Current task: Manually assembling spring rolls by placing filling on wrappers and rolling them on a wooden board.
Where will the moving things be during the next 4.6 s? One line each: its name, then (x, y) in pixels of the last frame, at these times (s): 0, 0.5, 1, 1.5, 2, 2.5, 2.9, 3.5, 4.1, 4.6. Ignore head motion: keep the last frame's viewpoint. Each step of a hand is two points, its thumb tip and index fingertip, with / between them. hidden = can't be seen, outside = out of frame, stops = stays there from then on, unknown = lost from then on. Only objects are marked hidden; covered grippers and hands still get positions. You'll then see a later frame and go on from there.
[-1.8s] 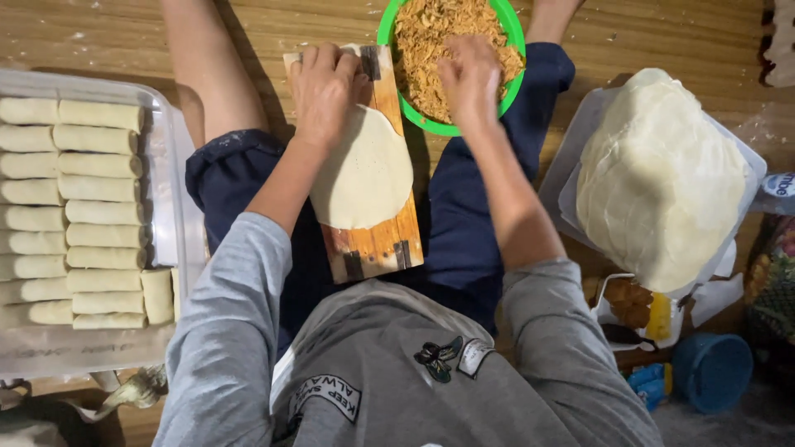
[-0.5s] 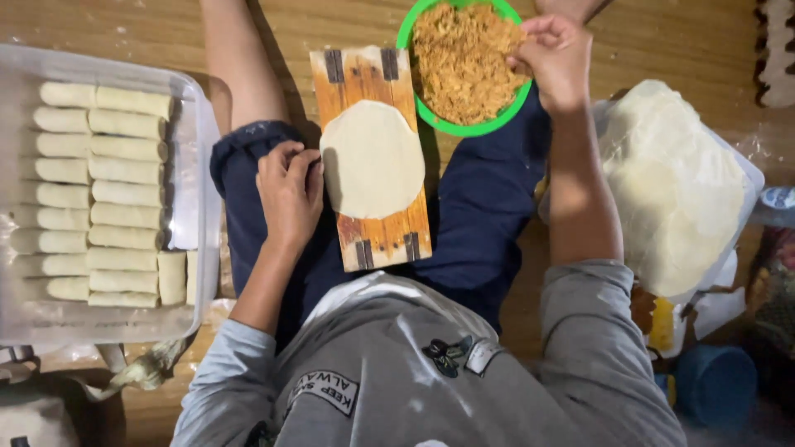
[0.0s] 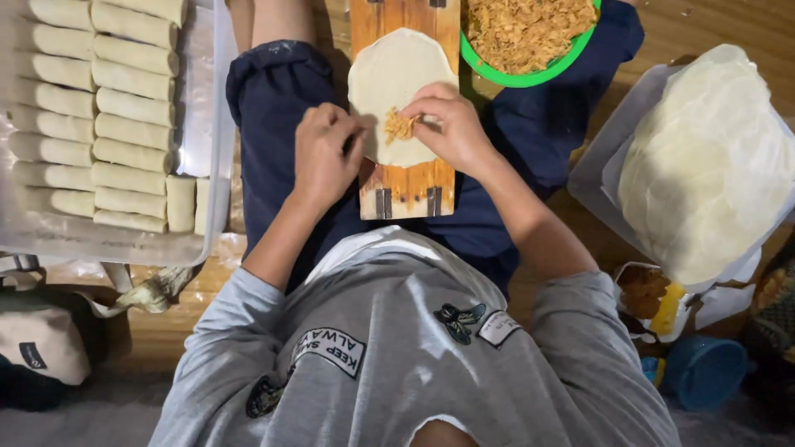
pinch of shredded orange filling: (397, 124) (407, 126) (401, 128) (409, 131) (415, 127) (413, 128) (411, 129) (404, 128) (399, 126) (406, 128)
pinch of shredded orange filling: hidden hidden hidden hidden hidden (544, 18) (505, 33) (483, 50) (415, 122) hidden
left hand: (363, 133)/(362, 127) (394, 134)/(391, 125) (373, 123)/(373, 115) (407, 138)/(401, 119) (405, 140)/(402, 113) (398, 134)/(393, 117) (393, 135)/(386, 121) (375, 127)/(373, 112) (372, 129)/(370, 124) (390, 149)/(393, 114)
right hand: (417, 125)/(403, 112) (426, 134)/(417, 119) (423, 122)/(420, 124) (420, 132)/(415, 128) (534, 30)/(535, 33) (552, 9)/(553, 9) (521, 12)/(520, 13) (490, 47)/(491, 49) (422, 127)/(421, 121) (403, 148)/(400, 114)

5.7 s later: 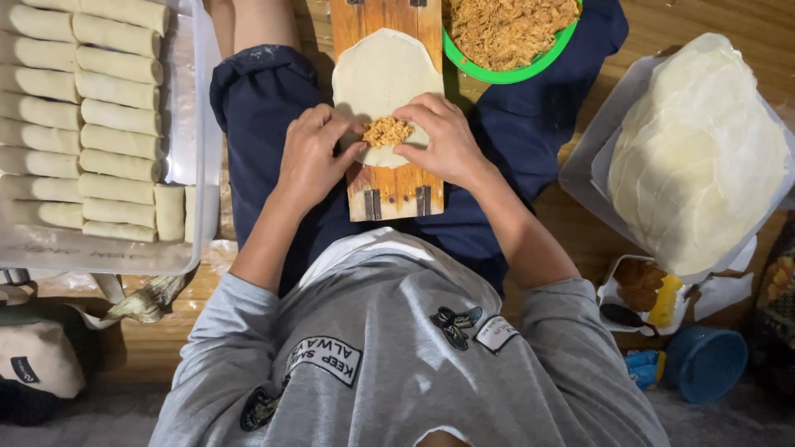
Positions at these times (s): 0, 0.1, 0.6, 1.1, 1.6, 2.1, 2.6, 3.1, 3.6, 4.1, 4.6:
left hand: (362, 146)/(354, 135) (365, 150)/(357, 146) (390, 171)/(394, 173) (394, 167)/(382, 167) (377, 169)/(377, 161) (378, 162)/(376, 154) (377, 131)/(378, 130) (372, 125)/(377, 116) (412, 176)/(403, 131) (418, 181)/(410, 135) (421, 177)/(417, 140)
right hand: (398, 147)/(396, 116) (401, 144)/(396, 119) (409, 152)/(404, 126) (401, 174)/(407, 159) (392, 183)/(403, 159) (408, 161)/(409, 158) (410, 130)/(407, 127) (405, 129)/(416, 112) (409, 128)/(417, 116) (418, 124)/(414, 124) (421, 189)/(434, 170)

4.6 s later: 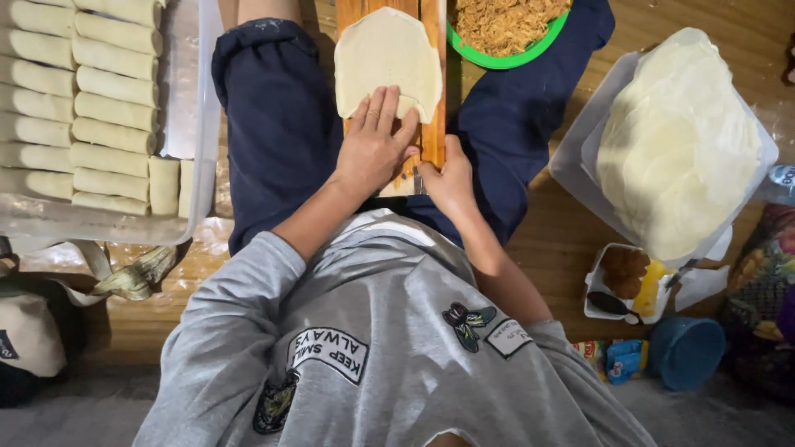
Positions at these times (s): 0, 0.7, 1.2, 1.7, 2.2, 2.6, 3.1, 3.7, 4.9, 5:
thin round pastry wrapper (spring roll): (388, 65) (372, 67) (377, 68) (370, 68) (374, 64) (369, 67) (372, 63) (386, 53) stops
left hand: (420, 149)/(417, 110) (396, 132)/(402, 99) (407, 134)/(400, 93) (344, 113)/(342, 111) (373, 102)/(371, 105) (377, 103)/(376, 94) (390, 105)/(381, 82) (396, 98)/(386, 80) (382, 97)/(385, 82) (382, 94)/(382, 79)
right hand: (419, 162)/(432, 144) (404, 173)/(431, 137) (443, 129)/(449, 107) (357, 112)/(362, 115) (367, 66)/(366, 55) (363, 48)/(366, 23) (359, 24)/(369, 29) (427, 71)/(426, 73) (410, 107)/(406, 90) (412, 94)/(406, 87)

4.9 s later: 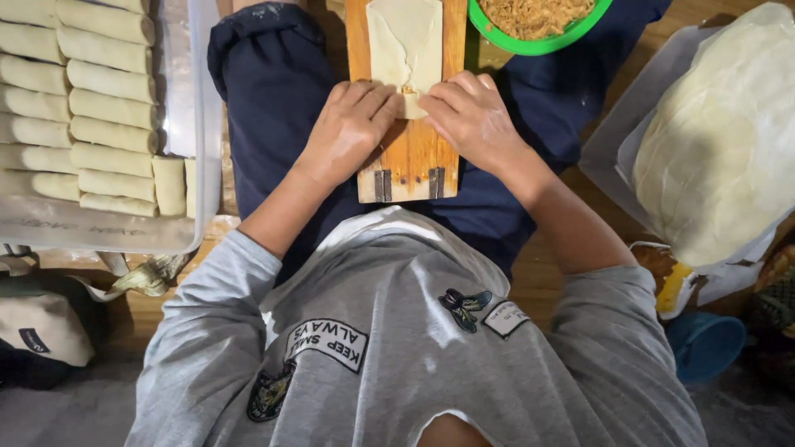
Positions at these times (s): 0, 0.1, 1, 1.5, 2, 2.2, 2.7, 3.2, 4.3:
thin round pastry wrapper (spring roll): (405, 62) (405, 56) (410, 30) (412, 24) outside outside (399, 43) (385, 37) (251, 182)
left hand: (396, 111)/(399, 96) (396, 106)/(397, 91) (395, 39)/(388, 33) (405, 62)/(403, 5) outside (402, 4)/outside (387, 26)/outside (372, 56)/outside (215, 172)/(178, 140)
right hand: (428, 117)/(424, 103) (431, 105)/(424, 98) (429, 57)/(424, 41) (433, 62)/(426, 14) outside (417, 13)/outside (411, 46)/(432, 17) (383, 78)/(387, 6) (261, 189)/(257, 165)

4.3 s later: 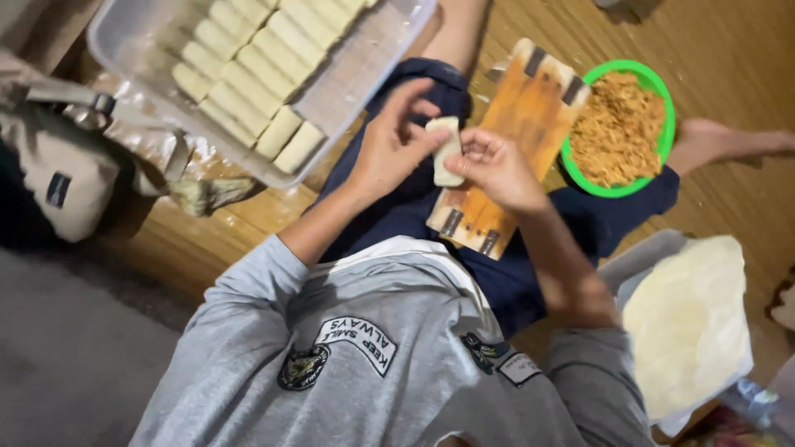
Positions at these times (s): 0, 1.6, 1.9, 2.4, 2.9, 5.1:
thin round pastry wrapper (spring roll): hidden hidden hidden hidden (672, 351) outside
left hand: (437, 131)/(431, 98) (443, 205)/(441, 203) (500, 197)/(512, 189) (517, 167)/(530, 164) (510, 163)/(522, 160) (591, 169)/(613, 165)
right hand: (443, 161)/(448, 144) (340, 97)/(334, 90) (642, 267)/(638, 258) (697, 437)/(691, 437) (683, 417)/(692, 429) outside

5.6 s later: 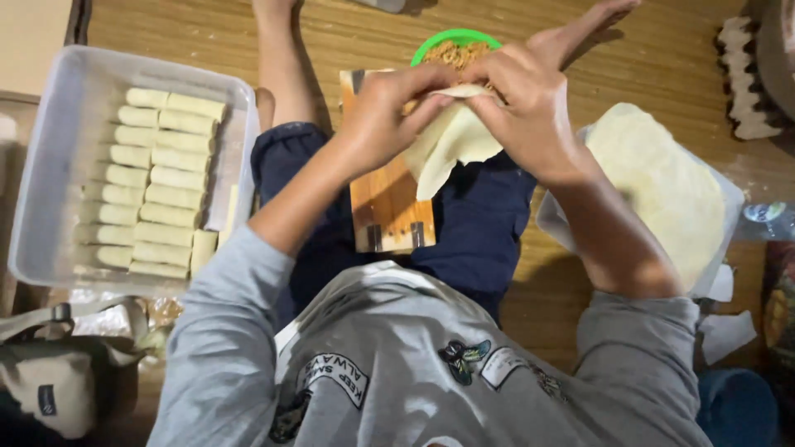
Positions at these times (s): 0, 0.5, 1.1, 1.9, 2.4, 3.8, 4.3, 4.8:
thin round pastry wrapper (spring roll): (455, 134) (379, 171) (398, 183) (383, 122) (384, 145) (381, 133) stops
pinch of shredded orange filling: hidden hidden hidden hidden hidden (429, 99) (381, 157) (381, 157)
left hand: (455, 100)/(460, 81) (373, 136)/(378, 141) (358, 172)/(365, 167) (345, 158)/(366, 137) (373, 189)/(367, 163) (360, 164)/(352, 146) (373, 164)/(371, 154) (372, 162)/(371, 156)
right hand: (458, 84)/(466, 80) (412, 195)/(415, 175) (439, 176)/(429, 164) (422, 156)/(410, 143) (415, 185)/(408, 167) (430, 99)/(429, 89) (384, 163)/(384, 154) (390, 162)/(391, 162)

